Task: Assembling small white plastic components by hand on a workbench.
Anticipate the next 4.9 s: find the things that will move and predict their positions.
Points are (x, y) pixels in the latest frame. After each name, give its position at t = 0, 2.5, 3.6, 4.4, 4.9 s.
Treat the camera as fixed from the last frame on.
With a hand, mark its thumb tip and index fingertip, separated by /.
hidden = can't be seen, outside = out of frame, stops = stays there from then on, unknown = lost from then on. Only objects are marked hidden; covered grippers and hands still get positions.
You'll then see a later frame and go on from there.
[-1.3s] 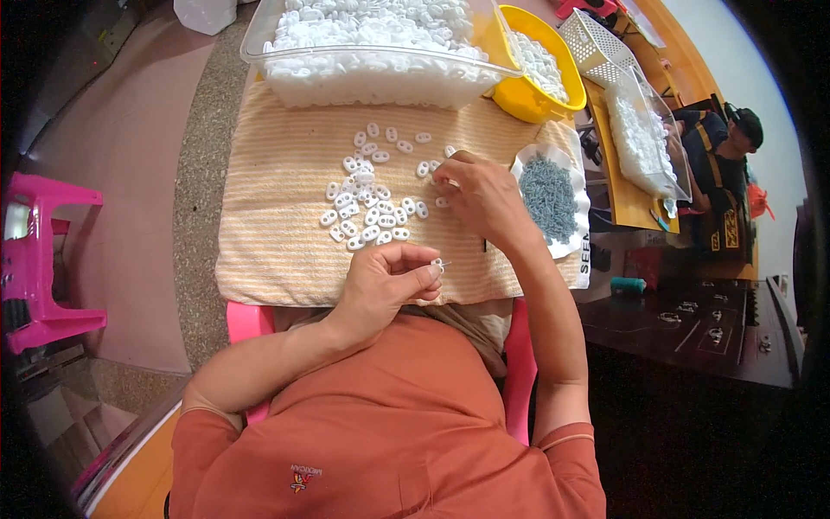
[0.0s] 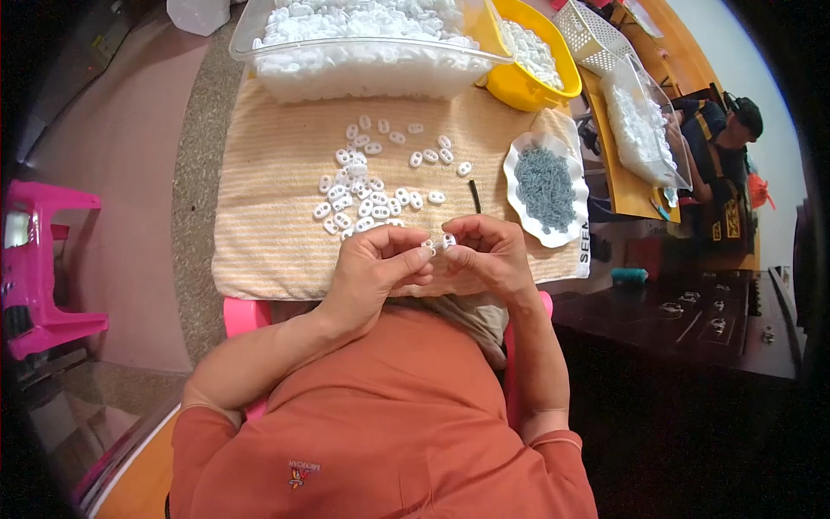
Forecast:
white plastic cord-lock insert: (429, 245) (430, 253) (438, 255) (437, 262) (489, 227)
white oval two-hole plastic shell: (449, 240) (440, 251) (444, 255) (441, 262) (489, 227)
left hand: (422, 249)/(425, 240) (427, 255)/(431, 247) (433, 259)/(429, 256) (432, 266)/(427, 267) (443, 288)/(455, 275)
right hand: (450, 249)/(445, 229) (445, 264)/(436, 239) (448, 268)/(439, 242) (439, 278)/(434, 250) (490, 230)/(493, 217)

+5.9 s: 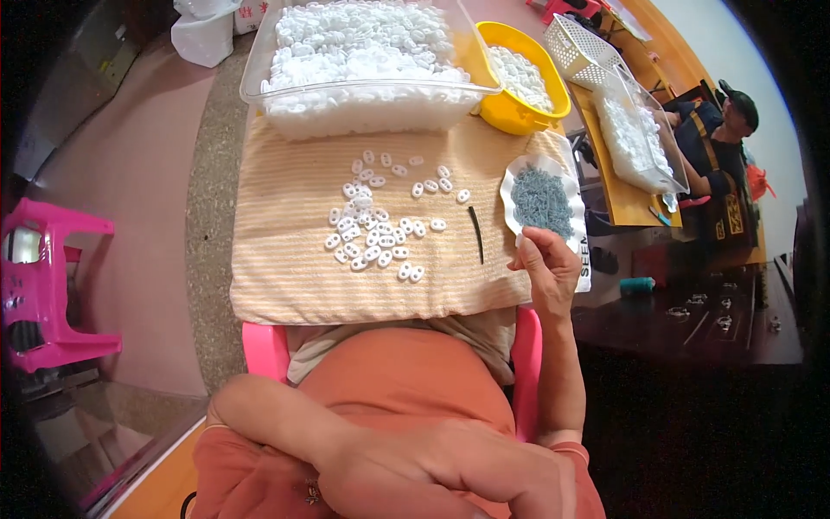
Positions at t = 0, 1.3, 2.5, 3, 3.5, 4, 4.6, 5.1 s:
white plastic cord-lock insert: (519, 239) (560, 84) hidden hidden hidden hidden hidden hidden
white oval two-hole plastic shell: (519, 239) (560, 84) hidden hidden hidden hidden hidden hidden
white plastic cord-lock insert: hidden hidden (387, 225) (358, 197) stops
left hand: outside (446, 290)/(453, 284) (380, 214)/(378, 207) (341, 191)/(334, 182) stops
right hand: (526, 242)/(523, 232) (565, 93)/(571, 81) (433, 191)/(430, 179) (418, 205)/(415, 196) (400, 220)/(397, 210) (380, 228)/(392, 221) (387, 228)/(402, 221) (398, 227)/(402, 222)

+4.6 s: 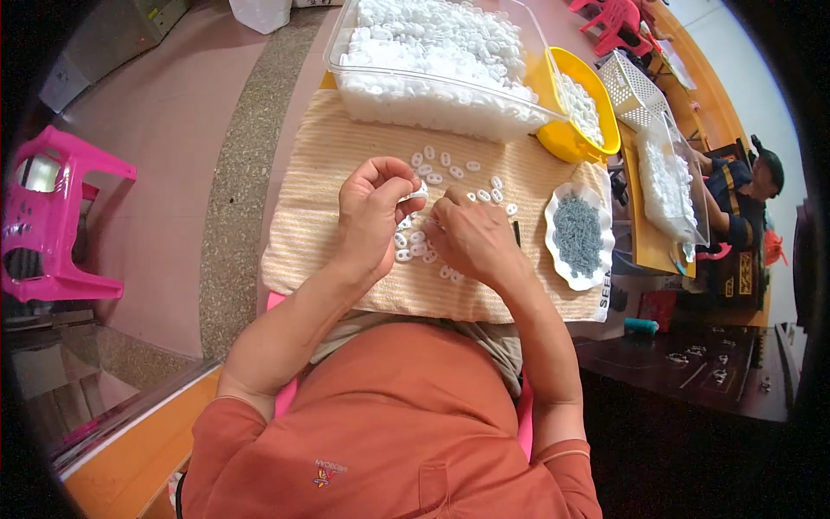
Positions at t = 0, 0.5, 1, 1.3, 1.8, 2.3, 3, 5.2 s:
white plastic cord-lock insert: (421, 190) (422, 190) (425, 191) (424, 194) (439, 205) (438, 212) (480, 237) hidden
right hand: (435, 226)/(450, 222) (445, 226)/(450, 223) (438, 227)/(439, 223) (460, 218)/(461, 211) (485, 208)/(485, 202) (492, 203)/(495, 195) (488, 244)/(481, 240) (546, 251)/(557, 242)

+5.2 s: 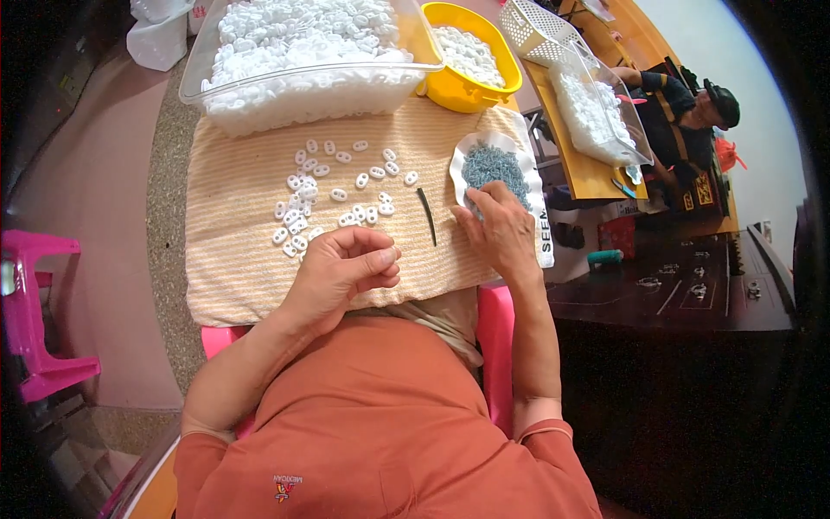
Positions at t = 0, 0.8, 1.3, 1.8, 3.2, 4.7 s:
right hand: (462, 210)/(472, 197) (461, 209)/(471, 199) (463, 212)/(471, 201) (469, 215)/(472, 208) (416, 277)/(424, 273) (411, 269)/(408, 260)

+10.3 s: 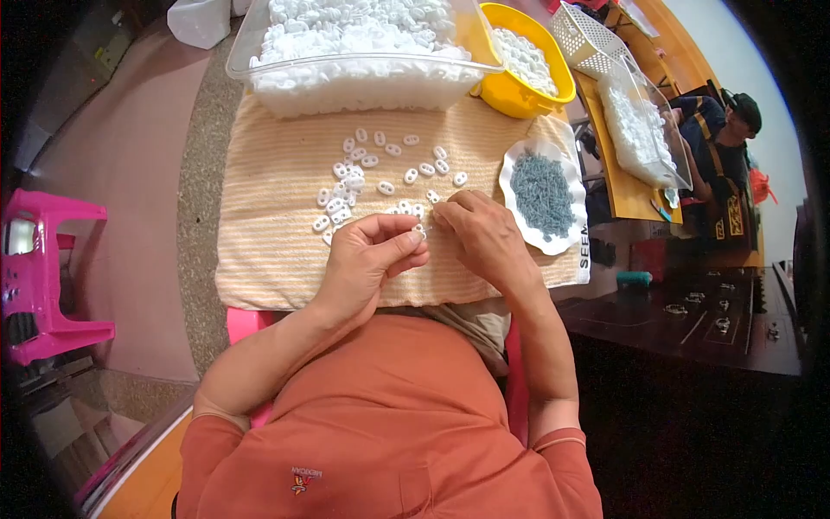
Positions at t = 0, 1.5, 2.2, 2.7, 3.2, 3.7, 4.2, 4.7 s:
right hand: (452, 223)/(449, 215) (459, 228)/(448, 215) (446, 242)/(442, 219) (444, 244)/(438, 220) (445, 244)/(439, 220) (445, 246)/(439, 221) (439, 251)/(433, 225) (438, 253)/(429, 228)

